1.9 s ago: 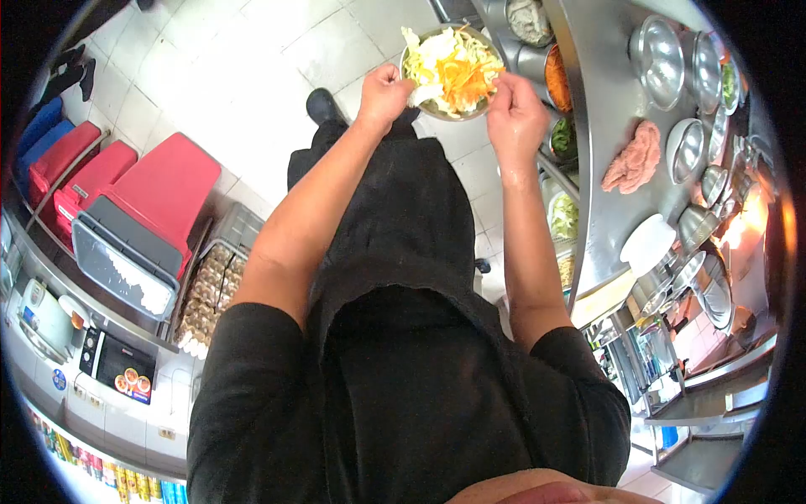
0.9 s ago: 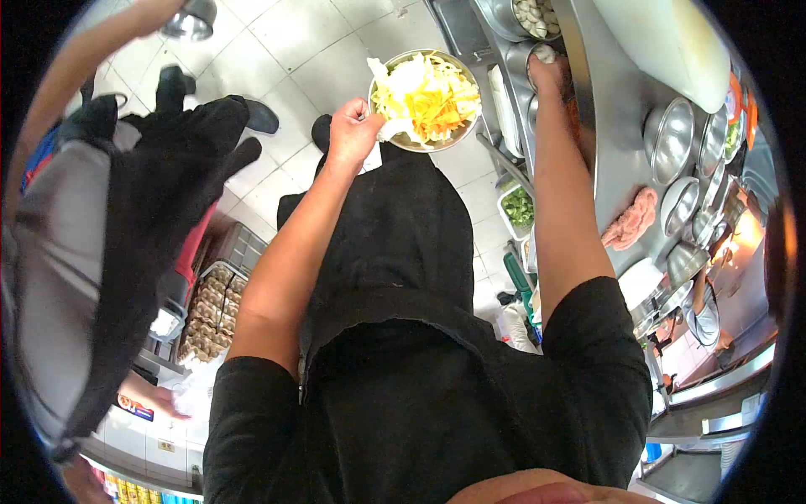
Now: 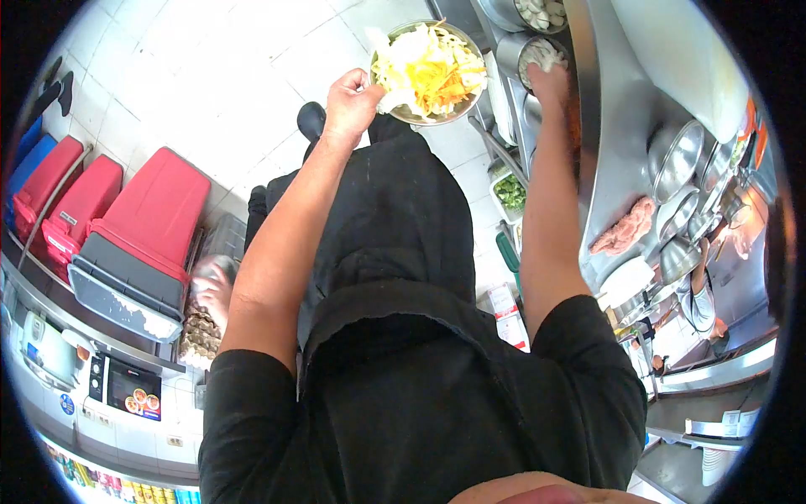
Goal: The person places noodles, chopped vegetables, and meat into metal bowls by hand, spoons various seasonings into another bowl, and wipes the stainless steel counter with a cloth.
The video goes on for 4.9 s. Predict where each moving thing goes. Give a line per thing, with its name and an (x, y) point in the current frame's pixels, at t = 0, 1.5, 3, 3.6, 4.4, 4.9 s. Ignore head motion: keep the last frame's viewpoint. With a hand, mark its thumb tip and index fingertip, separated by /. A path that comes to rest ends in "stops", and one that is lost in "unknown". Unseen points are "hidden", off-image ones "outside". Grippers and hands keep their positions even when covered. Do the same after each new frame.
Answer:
handful of white vegetable strips: hidden hidden (557, 65) (561, 66) (453, 51) (450, 52)
right hand: (532, 63)/(544, 65) (538, 71)/(540, 72) (548, 58)/(553, 62) (535, 50)/(541, 47) outside outside

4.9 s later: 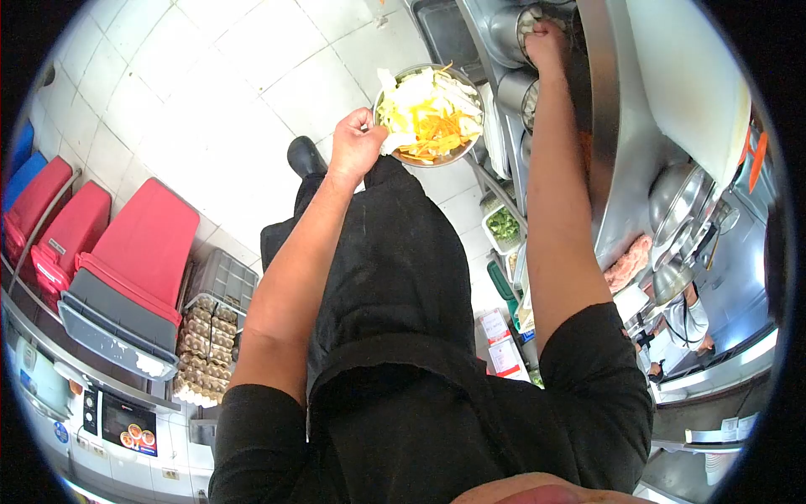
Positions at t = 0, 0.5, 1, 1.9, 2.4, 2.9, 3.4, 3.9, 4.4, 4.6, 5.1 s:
metal bowl of chopped vegetables: (428, 115) (424, 116) (422, 111) (420, 96) (417, 86) (403, 88) (403, 87) (408, 90) (410, 91) (411, 94) (416, 97)
handful of round white slices: hidden (534, 18) (552, 39) (441, 68) (435, 58) (423, 68) (421, 67) (426, 69) (429, 68) stops
left hand: (383, 130)/(369, 137) (380, 132)/(373, 138) (379, 129)/(371, 134) (380, 110)/(367, 117) (375, 103)/(364, 109) (360, 105)/(348, 110) (360, 103)/(349, 107) (365, 107)/(353, 111) (365, 109)/(356, 114) (366, 114)/(359, 117) (369, 121)/(361, 125)
right hand: (520, 30)/(534, 22) (526, 13)/(534, 7) (546, 42)/(557, 41) (440, 95)/(450, 73) (464, 54)/(472, 35) (571, 1)/(583, 5) (569, 3)/(579, 5) (568, 9)/(576, 9) (564, 21)/(571, 19) (562, 25)/(568, 23) (547, 48)/(551, 41)

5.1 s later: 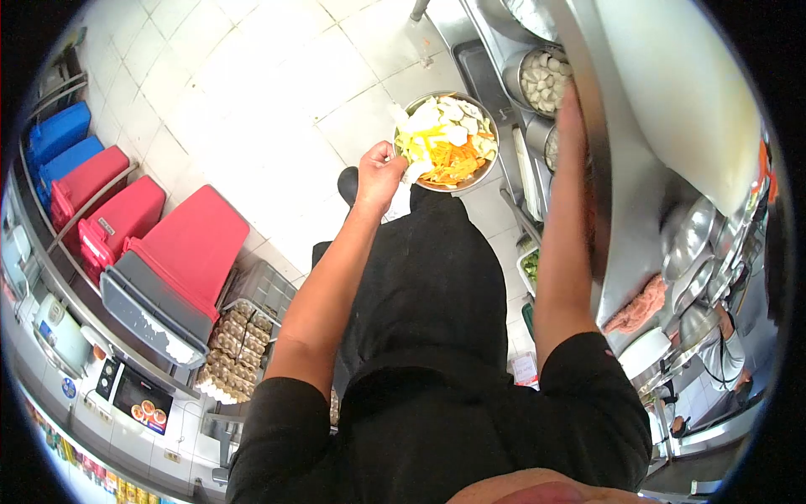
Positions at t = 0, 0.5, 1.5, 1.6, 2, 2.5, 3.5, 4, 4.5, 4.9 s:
metal bowl of chopped vegetables: (446, 141) (452, 169) (490, 378) (491, 383) (550, 394) (609, 382) (621, 378) stops
pink cloth: (637, 306) (637, 306) (642, 308) (625, 333) (603, 375) (631, 373) stops
handful of round white slices: (461, 116) (485, 193) (514, 379) (515, 383) (572, 391) (627, 381) (639, 373) stops
handful of cooked meat strips: hidden hidden hidden hidden hidden hidden hidden (651, 373) (651, 384) (651, 391)
left hand: (405, 161)/(398, 164) (412, 220)/(402, 229) (445, 403)/(437, 407) (447, 406)/(439, 411) (517, 415)/(512, 420) (585, 403)/(586, 402) (605, 396)/(606, 399) stops
right hand: (565, 92)/(569, 85) (487, 240)/(506, 216) (626, 359)/(642, 354) (607, 379)/(620, 380) (593, 406)/(603, 406) (626, 406)/(632, 404) (646, 387)/(651, 384) (652, 389)/(655, 387) (654, 400)/(654, 397) (656, 407)/(655, 404)

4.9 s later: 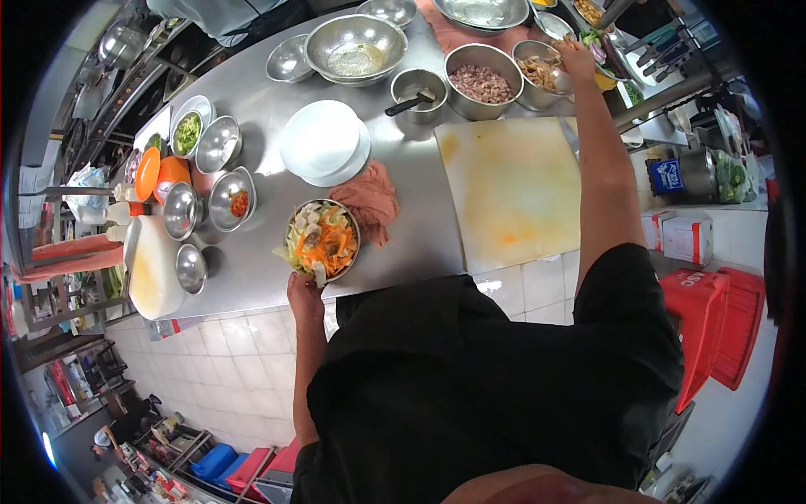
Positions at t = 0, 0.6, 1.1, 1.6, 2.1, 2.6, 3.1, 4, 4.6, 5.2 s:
metal bowl of chopped vegetables: (322, 239) (302, 267) (279, 291) (277, 288) (260, 275) (254, 247) (254, 247) (254, 247) (254, 247) (256, 231)
pink cloth: (368, 200) (368, 200) (368, 200) (368, 200) (368, 200) (368, 200) (368, 200) (368, 200) (309, 225) (230, 275)
empty metal bowl: (291, 59) (291, 59) (291, 59) (291, 59) (291, 59) (288, 56) (209, 141) (210, 273) (226, 299) (228, 321)
handful of cooked meat strips: (560, 53) (377, 157) (293, 269) (296, 274) (278, 267) (274, 241) (274, 241) (274, 241) (274, 241) (270, 227)
left hand: (309, 274)/(304, 275) (307, 273)/(305, 274) (300, 279)/(295, 284) (300, 281)/(297, 285) (287, 274)/(282, 280) (274, 279)/(278, 278) (266, 303)/(269, 302) (225, 306)/(226, 297) (247, 323)/(241, 320) (252, 341)/(246, 338)
right hand: (557, 42)/(560, 46) (363, 156)/(362, 130) (301, 261)/(296, 239) (304, 254)/(296, 240) (259, 239)/(259, 234) (287, 82)/(297, 76) (240, 144)/(237, 135) (255, 270)/(241, 267) (338, 203)/(333, 191) (309, 225)/(306, 224)

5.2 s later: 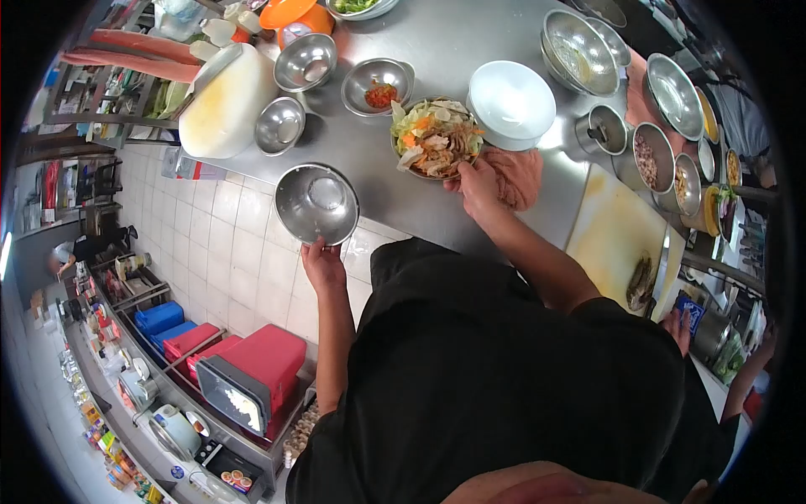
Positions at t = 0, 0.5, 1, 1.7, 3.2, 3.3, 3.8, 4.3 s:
metal bowl of chopped vegetables: (436, 139) (436, 38) (497, 16) (497, 16) hidden hidden hidden hidden
pink cloth: (514, 175) (514, 175) (491, 167) (469, 160) hidden hidden hidden hidden
empty metal bowl: (316, 204) (315, 214) (314, 228) (302, 223) (224, 427) stops
handful of cooked meat strips: (446, 144) (445, 41) (505, 17) (505, 17) hidden hidden hidden hidden
left hand: (321, 238)/(314, 231) (322, 247)/(313, 240) (324, 260)/(315, 251) (311, 254)/(304, 245) (289, 416)/(291, 414) (326, 408)/(331, 405) (365, 425)/(368, 421) (397, 451)/(398, 449)
right hand: (459, 164)/(454, 161) (448, 63)/(444, 60) (459, 35)/(456, 35) (459, 197)/(457, 176) (313, 263)/(316, 259) (299, 261)/(302, 258) (251, 389)/(249, 385) (313, 475)/(311, 473)

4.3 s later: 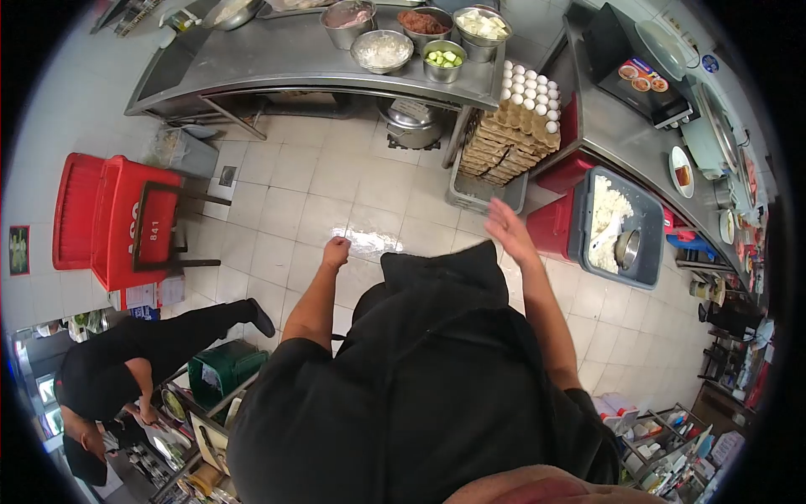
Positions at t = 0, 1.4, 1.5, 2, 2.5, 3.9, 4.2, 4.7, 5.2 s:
handful of green zucchini pieces: hidden (432, 42) (439, 38) (438, 30) (360, 33) (165, 200) (161, 223) (140, 248) (131, 255)
left hand: (349, 241)/(349, 243) (313, 188)/(315, 191) (309, 174)/(311, 177) (352, 76)/(357, 78) (325, 64)/(341, 61) (157, 204)/(159, 199) (155, 228)/(156, 224) (135, 254)/(136, 249) (127, 262)/(128, 258)
right hand: (486, 225)/(493, 201) (427, 27)/(427, 33) (442, 22)/(434, 30) (435, 19)/(437, 20) (345, 32)/(346, 32) (213, 115)/(214, 116) (164, 140)/(160, 138) (140, 167)/(142, 166) (96, 174)/(97, 175)

